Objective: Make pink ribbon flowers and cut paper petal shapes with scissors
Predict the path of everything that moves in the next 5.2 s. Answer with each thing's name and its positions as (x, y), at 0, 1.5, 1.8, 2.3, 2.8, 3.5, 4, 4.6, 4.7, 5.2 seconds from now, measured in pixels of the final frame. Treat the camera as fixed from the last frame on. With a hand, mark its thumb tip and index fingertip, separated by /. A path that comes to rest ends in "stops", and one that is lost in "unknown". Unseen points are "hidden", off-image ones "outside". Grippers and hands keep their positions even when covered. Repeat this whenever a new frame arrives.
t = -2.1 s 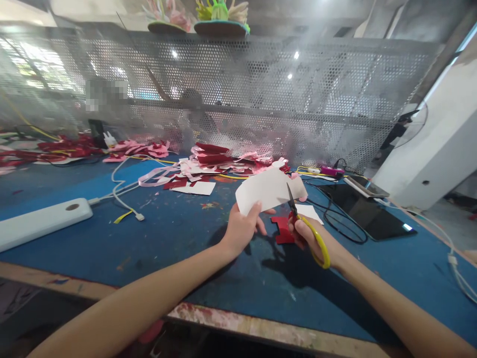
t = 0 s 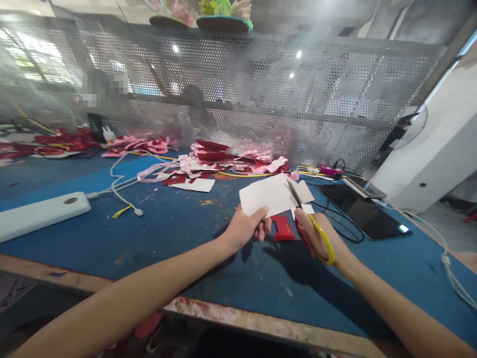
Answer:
yellow and red handled scissors: (305, 214) (311, 215) (310, 215) (316, 215) (313, 213) (319, 209) (332, 201) (294, 228) stops
large white card with red foil back: (267, 196) (272, 199) (271, 196) (277, 204) (276, 204) (274, 197) (289, 204) (284, 183) stops
left hand: (270, 208)/(268, 227) (276, 212)/(270, 229) (274, 208)/(268, 222) (280, 217)/(269, 234) (280, 217)/(270, 233) (262, 202)/(261, 222) (269, 210)/(266, 233) stops
right hand: (294, 210)/(309, 244) (304, 204)/(292, 234) (303, 206)/(291, 233) (309, 204)/(296, 231) (305, 203)/(305, 239) (311, 194)/(311, 222) (302, 202)/(304, 206) (283, 226)/(291, 249) stops

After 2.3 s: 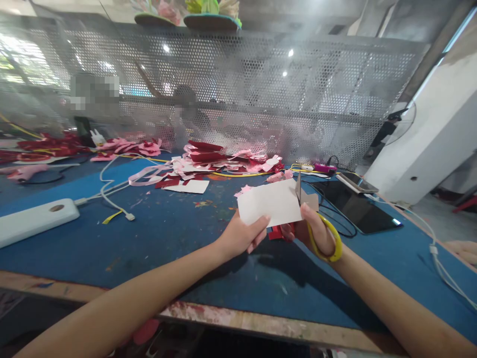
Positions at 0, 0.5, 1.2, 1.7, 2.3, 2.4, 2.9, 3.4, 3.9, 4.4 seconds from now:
yellow and red handled scissors: (308, 213) (305, 211) (311, 207) (323, 199) (287, 226) stops
large white card with red foil back: (269, 204) (268, 204) (267, 197) (282, 203) (276, 182) (273, 183) (274, 184) (273, 186) (272, 184) (286, 194)
left hand: (273, 217)/(262, 233) (273, 217)/(263, 233) (254, 202)/(255, 222) (262, 210)/(260, 232) (258, 208)/(255, 221) (260, 211)/(257, 227) (259, 209)/(254, 227) (260, 209)/(256, 227) (258, 205)/(257, 224) (268, 213)/(255, 236)
right hand: (300, 202)/(289, 229) (297, 202)/(298, 237) (303, 192)/(304, 220) (294, 201)/(297, 204) (276, 226)/(285, 248) (278, 224)/(285, 249) (277, 227)/(284, 249) (274, 227)/(290, 258) (269, 230)/(291, 250) (275, 231)/(281, 246)

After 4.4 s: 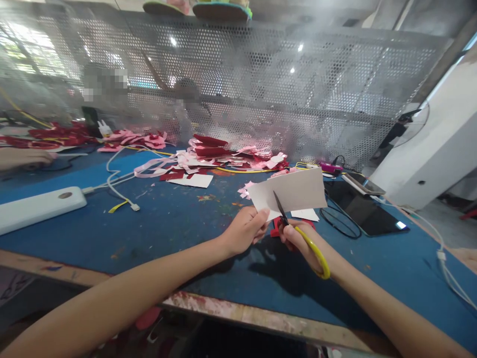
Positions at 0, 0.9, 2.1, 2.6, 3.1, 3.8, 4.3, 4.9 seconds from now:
large white card with red foil back: (291, 191) (280, 193) (285, 194) (287, 196) (285, 196) (292, 199) stops
left hand: (272, 209)/(258, 231) (265, 202)/(260, 228) (271, 203)/(265, 227) (272, 209)/(272, 239) (273, 206)/(267, 231) (267, 200)/(261, 221) stops
right hand: (279, 227)/(284, 243) (286, 231)/(286, 253) (283, 222)/(281, 262) (277, 232)/(278, 256) (276, 229)/(291, 256) (283, 230)/(295, 259) (277, 228)/(291, 258) (276, 231)/(299, 257)

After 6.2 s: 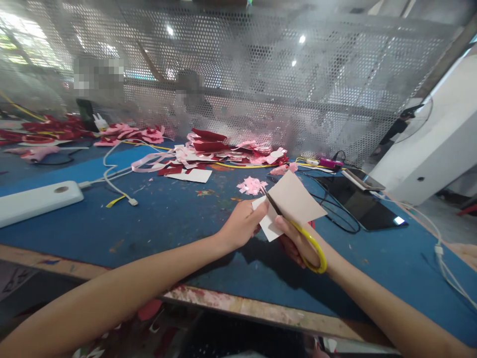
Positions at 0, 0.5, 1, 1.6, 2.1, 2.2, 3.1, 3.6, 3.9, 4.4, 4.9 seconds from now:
yellow and red handled scissors: (289, 223) (290, 218) (319, 195) (319, 191) (300, 204) (304, 197) (303, 208) stops
large white card with red foil back: (295, 201) (276, 196) (276, 196) (271, 192) (270, 192) (269, 185) (281, 189) (279, 191) (279, 191) (276, 191) (274, 189)
narrow white card strip: hidden (277, 237) (252, 227) stops
left hand: (272, 203)/(263, 224) (278, 221)/(272, 239) (259, 221)/(251, 210) (270, 205)/(278, 185) (273, 192)/(277, 186) (274, 184)/(274, 183) (271, 179)/(266, 181) (270, 180)/(264, 182) (270, 179)/(262, 183) (272, 176)/(264, 180) (272, 173)/(263, 178)
right hand: (275, 218)/(287, 250) (275, 215)/(292, 248) (305, 190)/(312, 210) (307, 184)/(311, 201) (288, 200)/(299, 210) (291, 197)/(298, 208) (292, 208)/(292, 223) (285, 212)/(285, 212) (287, 211)/(296, 220) (288, 214)/(308, 225) (289, 211)/(308, 228)

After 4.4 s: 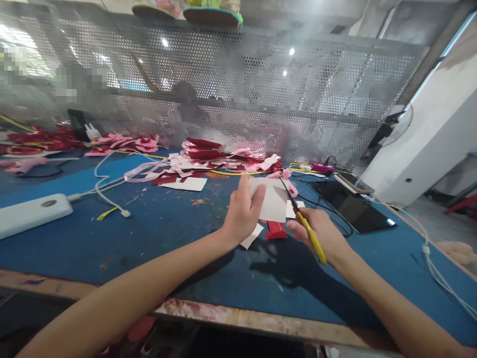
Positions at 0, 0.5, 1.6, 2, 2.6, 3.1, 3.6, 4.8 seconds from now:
large white card with red foil back: (269, 200) (267, 198) (272, 207) (270, 207) (268, 190) (265, 201) stops
left hand: (266, 185)/(258, 188) (266, 182)/(258, 186) (271, 191)/(263, 194) (272, 191)/(262, 192) (257, 176)/(258, 180) (280, 204)/(278, 207) (279, 201)/(278, 208) (277, 201)/(277, 213)
right hand: (283, 221)/(302, 231) (283, 218)/(302, 235) (292, 217)/(297, 239) (289, 215)/(303, 237) (288, 212)/(305, 234) (288, 221)/(291, 238) (293, 220)/(287, 237) (289, 223)/(288, 233)

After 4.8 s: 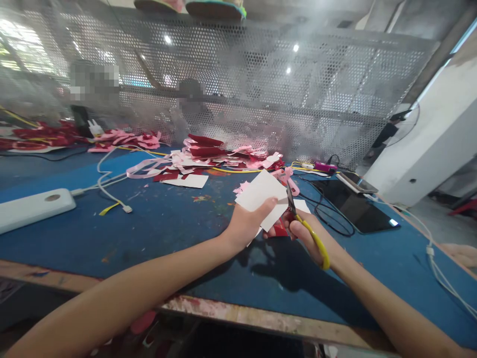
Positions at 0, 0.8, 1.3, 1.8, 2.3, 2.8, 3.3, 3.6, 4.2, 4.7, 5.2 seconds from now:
large white card with red foil back: (264, 198) (267, 202) (267, 200) (270, 203) (269, 203) (270, 198) (271, 209) (269, 207) (269, 200) (268, 200) (265, 193)
left hand: (279, 199)/(279, 211) (282, 206)/(280, 216) (280, 204)/(278, 206) (283, 210)/(282, 205) (282, 209)/(281, 208) (279, 197)/(280, 189) (281, 207)/(278, 208) (279, 206)/(274, 206) (288, 207)/(284, 230) (286, 208)/(273, 226) (277, 194)/(277, 205)
right hand: (290, 222)/(289, 231) (287, 220)/(293, 231) (286, 218)/(304, 231) (290, 217)/(297, 236) (291, 216)/(302, 236) (286, 216)/(305, 230) (289, 219)/(300, 236) (288, 216)/(305, 238) (289, 217)/(293, 241) (295, 215)/(301, 240) (289, 213)/(304, 237)

